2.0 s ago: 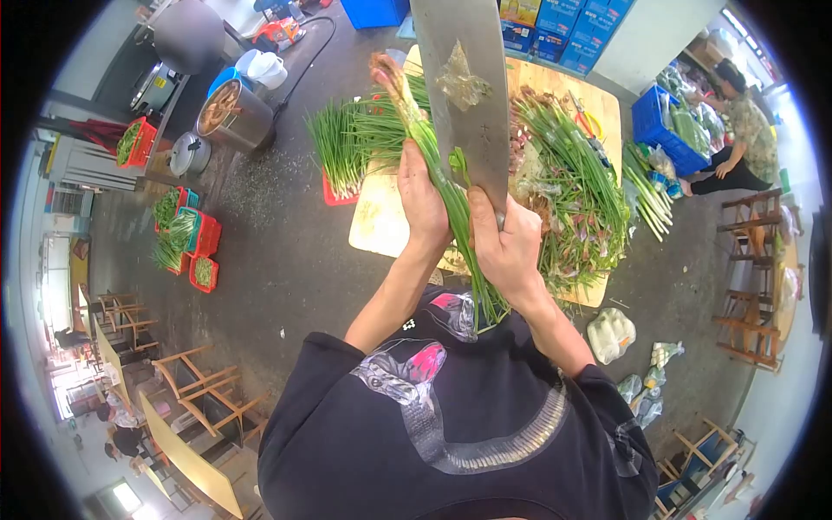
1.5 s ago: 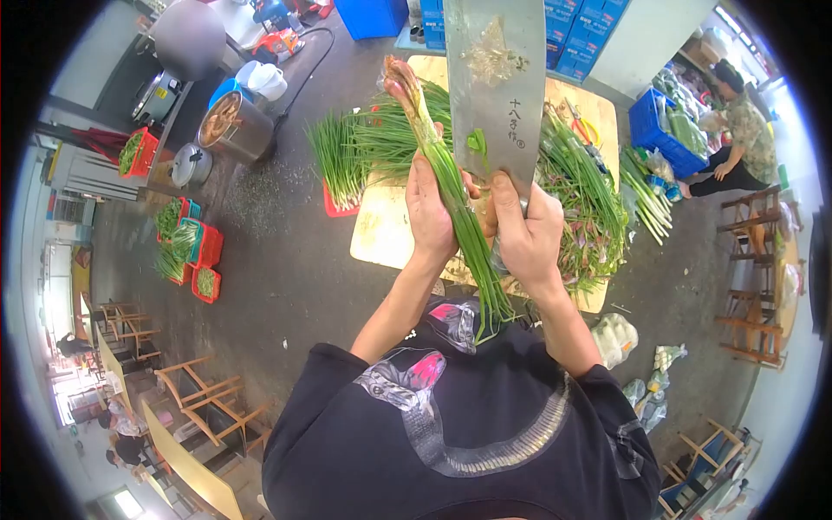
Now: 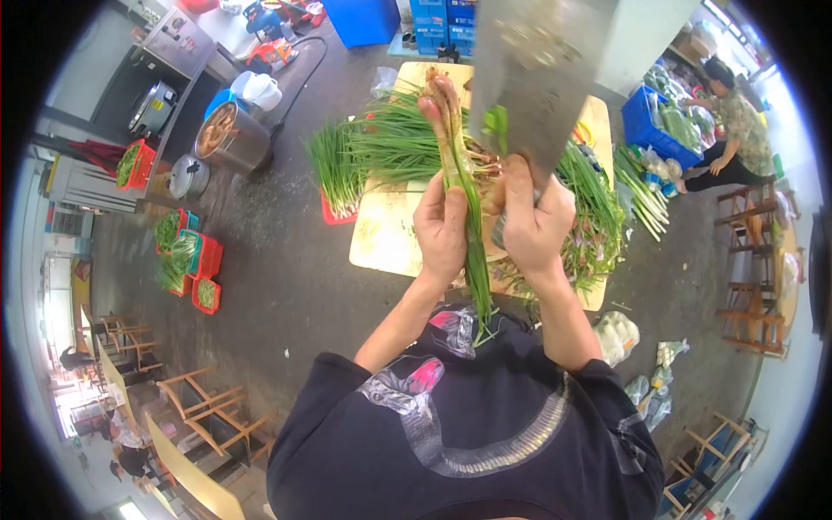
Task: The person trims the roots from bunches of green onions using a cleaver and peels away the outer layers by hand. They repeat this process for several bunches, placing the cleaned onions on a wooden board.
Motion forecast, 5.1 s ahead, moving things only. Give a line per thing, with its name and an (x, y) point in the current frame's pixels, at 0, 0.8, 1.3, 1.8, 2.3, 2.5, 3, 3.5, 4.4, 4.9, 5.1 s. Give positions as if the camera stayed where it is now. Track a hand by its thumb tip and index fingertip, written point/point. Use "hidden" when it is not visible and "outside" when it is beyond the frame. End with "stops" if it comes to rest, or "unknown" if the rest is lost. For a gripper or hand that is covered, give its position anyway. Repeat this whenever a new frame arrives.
steel cleaver: (536, 91) (511, 200) (529, 203) stops
bunch of green onions: (462, 192) (433, 196) (434, 208) (433, 191) (450, 200) (454, 205) (449, 197) (495, 185) (470, 191) (468, 206) (465, 215)
strip of clear plastic tape: (454, 159) (403, 150) (400, 162) (408, 150) (426, 156) (433, 157) (481, 193) (501, 155) (566, 173) hidden hidden
left hand: (450, 185)/(461, 160) (396, 160)/(410, 149) (396, 169)/(402, 154) (411, 163)/(416, 148) (426, 164)/(432, 154) (431, 165)/(440, 153) (428, 155)/(437, 136) (494, 171)/(493, 139) (479, 153)/(501, 148) (491, 201)/(492, 198) (486, 203)/(486, 195)
right hand: (506, 158)/(497, 166) (508, 237)/(520, 221) (503, 245)/(521, 223) (505, 224)/(509, 222) (469, 215)/(461, 200) (471, 219)/(466, 208) (508, 193)/(506, 186) (506, 167)/(507, 156) (588, 183)/(583, 178) (531, 200)/(524, 187) (523, 194)/(514, 189)

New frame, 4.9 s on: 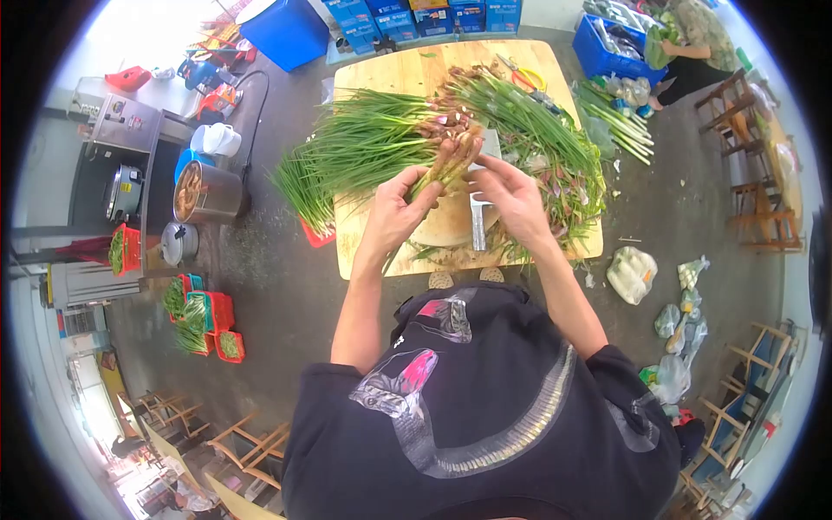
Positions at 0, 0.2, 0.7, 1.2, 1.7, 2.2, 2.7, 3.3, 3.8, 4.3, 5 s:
bunch of green onions: (416, 198) (417, 207) (388, 195) (419, 213) (382, 195) (430, 207) (436, 199) (408, 226) (391, 224) (356, 192) (367, 195)
left hand: (437, 185)/(439, 181) (434, 189)/(432, 180) (408, 179)/(405, 182) (430, 172)/(435, 173) (400, 158)/(408, 169) (436, 165)/(432, 167) (408, 153)/(413, 160) (439, 188)/(429, 168) (415, 192)/(415, 177) (385, 186)/(378, 184) (402, 201)/(401, 194)
right hand: (476, 171)/(468, 159) (467, 167)/(459, 164) (495, 165)/(491, 162) (447, 156)/(443, 153) (479, 152)/(473, 157) (451, 140)/(448, 133) (460, 143)/(456, 143) (449, 147)/(437, 147) (433, 167)/(425, 168) (429, 210)/(421, 214) (470, 230)/(467, 230)

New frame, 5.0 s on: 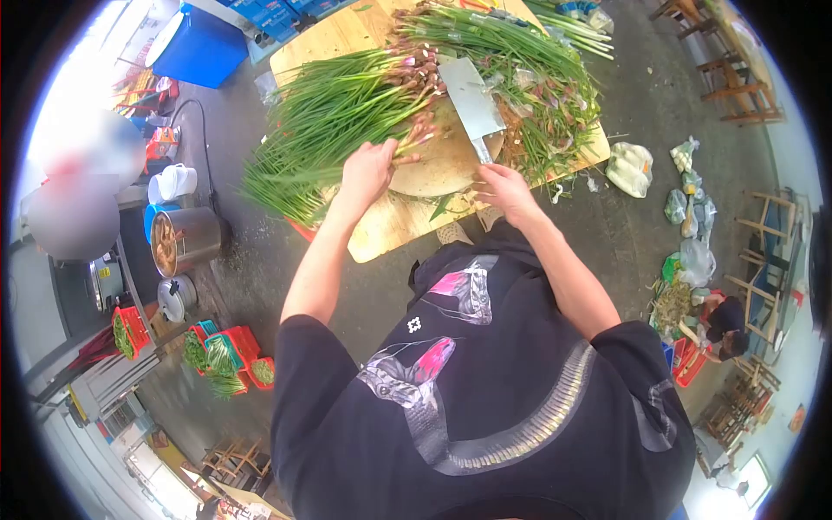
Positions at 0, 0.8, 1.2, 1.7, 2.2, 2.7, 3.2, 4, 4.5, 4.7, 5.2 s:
steel cleaver: (472, 103) (477, 93) (490, 95) (492, 135) (490, 147) (496, 148) (498, 151) (494, 160) (499, 156) (503, 153) (500, 162)
bunch of green onions: (355, 166) (345, 191) (380, 175) (378, 167) (383, 172) (390, 171) (395, 176) (398, 180) (406, 172) stops
left hand: (396, 159)/(391, 152) (382, 182)/(364, 178) (415, 165)/(411, 145) (396, 146)/(395, 137) (431, 150)/(428, 141) (443, 162)/(440, 158) (453, 168)/(451, 164) (460, 169)/(459, 164) stops
right hand: (480, 166)/(474, 168) (474, 166)/(487, 139) (508, 158)/(509, 148) (518, 190)/(524, 197) (512, 192)/(513, 204) (518, 193)/(518, 205) (523, 197)/(523, 200) (537, 199)/(536, 193) (541, 197)/(543, 193) (542, 196)/(546, 194) (536, 199)/(538, 196)

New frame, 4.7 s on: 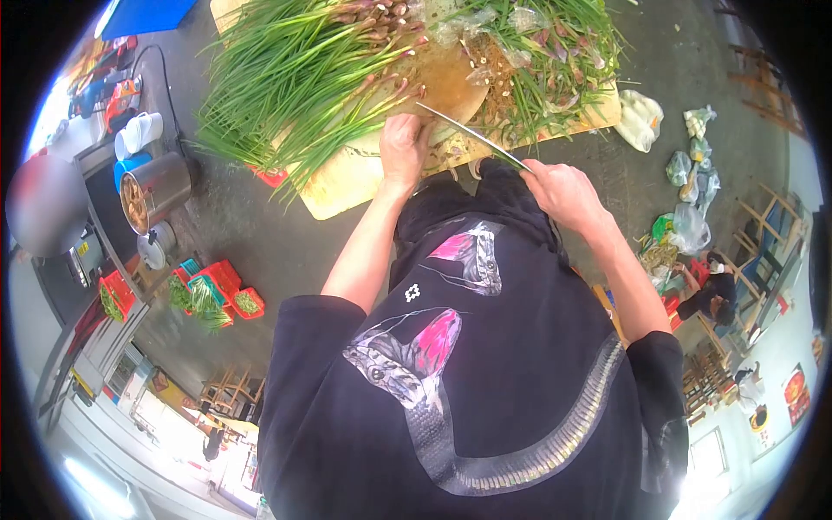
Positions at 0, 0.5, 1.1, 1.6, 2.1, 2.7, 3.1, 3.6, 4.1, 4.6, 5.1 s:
steel cleaver: (477, 136) (474, 138) (490, 115) (471, 116) (459, 121) (458, 121) (457, 121) (512, 100) (490, 121) (484, 130) (485, 118)
bunch of green onions: (363, 130) (361, 130) (351, 130) (354, 130) (356, 135) (356, 134) (355, 138) (352, 140) (348, 138) (353, 144) (354, 145)
left hand: (430, 128)/(426, 125) (429, 129)/(423, 126) (414, 103)/(409, 95) (424, 105)/(419, 99) (427, 107)/(420, 106) (424, 108)/(418, 104) (426, 107)/(419, 105) (432, 116)/(430, 109) (408, 99)/(404, 92) (420, 109)/(419, 101) (427, 111)/(420, 104)
right hand: (527, 176)/(533, 172) (520, 173)/(524, 166) (525, 164)/(528, 168) (508, 162)/(514, 166) (506, 165)/(512, 163) (506, 166)/(514, 164) (500, 165)/(508, 162) (535, 153)/(538, 150) (521, 173)/(523, 168) (526, 170)/(529, 168) (528, 162)/(531, 158)

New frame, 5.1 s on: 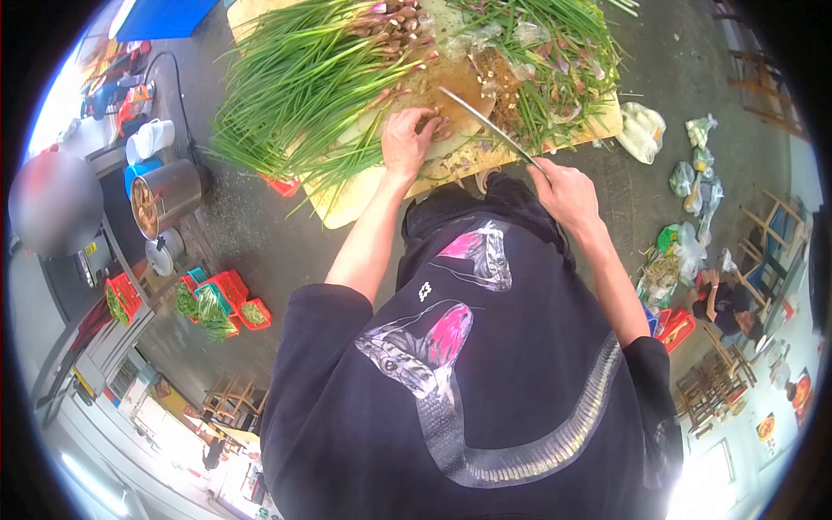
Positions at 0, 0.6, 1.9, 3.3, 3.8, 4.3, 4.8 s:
steel cleaver: (493, 127) (478, 131) (505, 116) (485, 122) (486, 120) (486, 121) (478, 122)
left hand: (437, 122)/(431, 115) (435, 123)/(431, 120) (407, 95)/(401, 89) (443, 104)/(440, 100) stops
right hand: (534, 169)/(537, 166) (528, 161)/(534, 157) (536, 169)/(537, 169) (518, 171)/(520, 172) (517, 170)/(519, 172) (515, 172)/(518, 174) (503, 172)/(511, 178)

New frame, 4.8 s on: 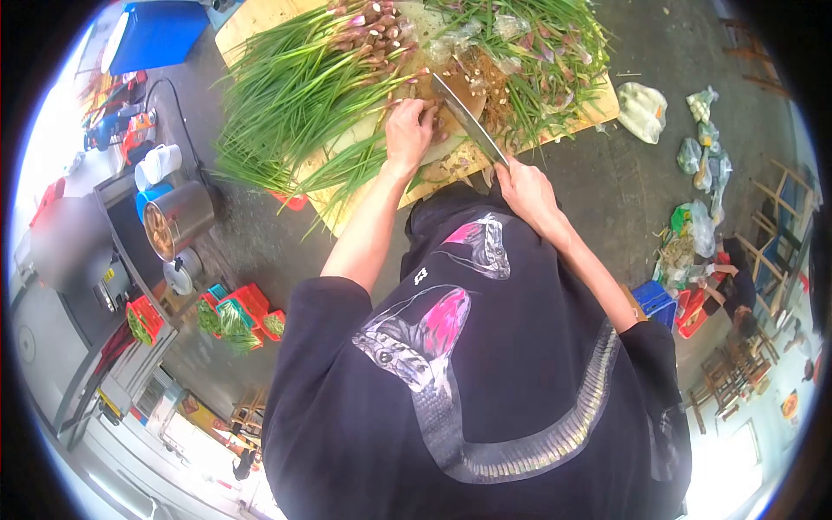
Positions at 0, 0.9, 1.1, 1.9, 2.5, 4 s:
steel cleaver: (469, 120) (484, 115) (487, 113) (482, 116) (470, 125) (489, 120)
left hand: (433, 110)/(430, 105) (425, 131)/(428, 121) (402, 117)/(397, 108) (427, 111)/(426, 106) (435, 109)/(426, 110) (426, 129)/(421, 112)
right hand: (499, 167)/(508, 171) (515, 161)/(519, 163) (519, 157)/(523, 159) (514, 164)/(516, 164) (502, 169)/(508, 173) (519, 172)/(520, 177)

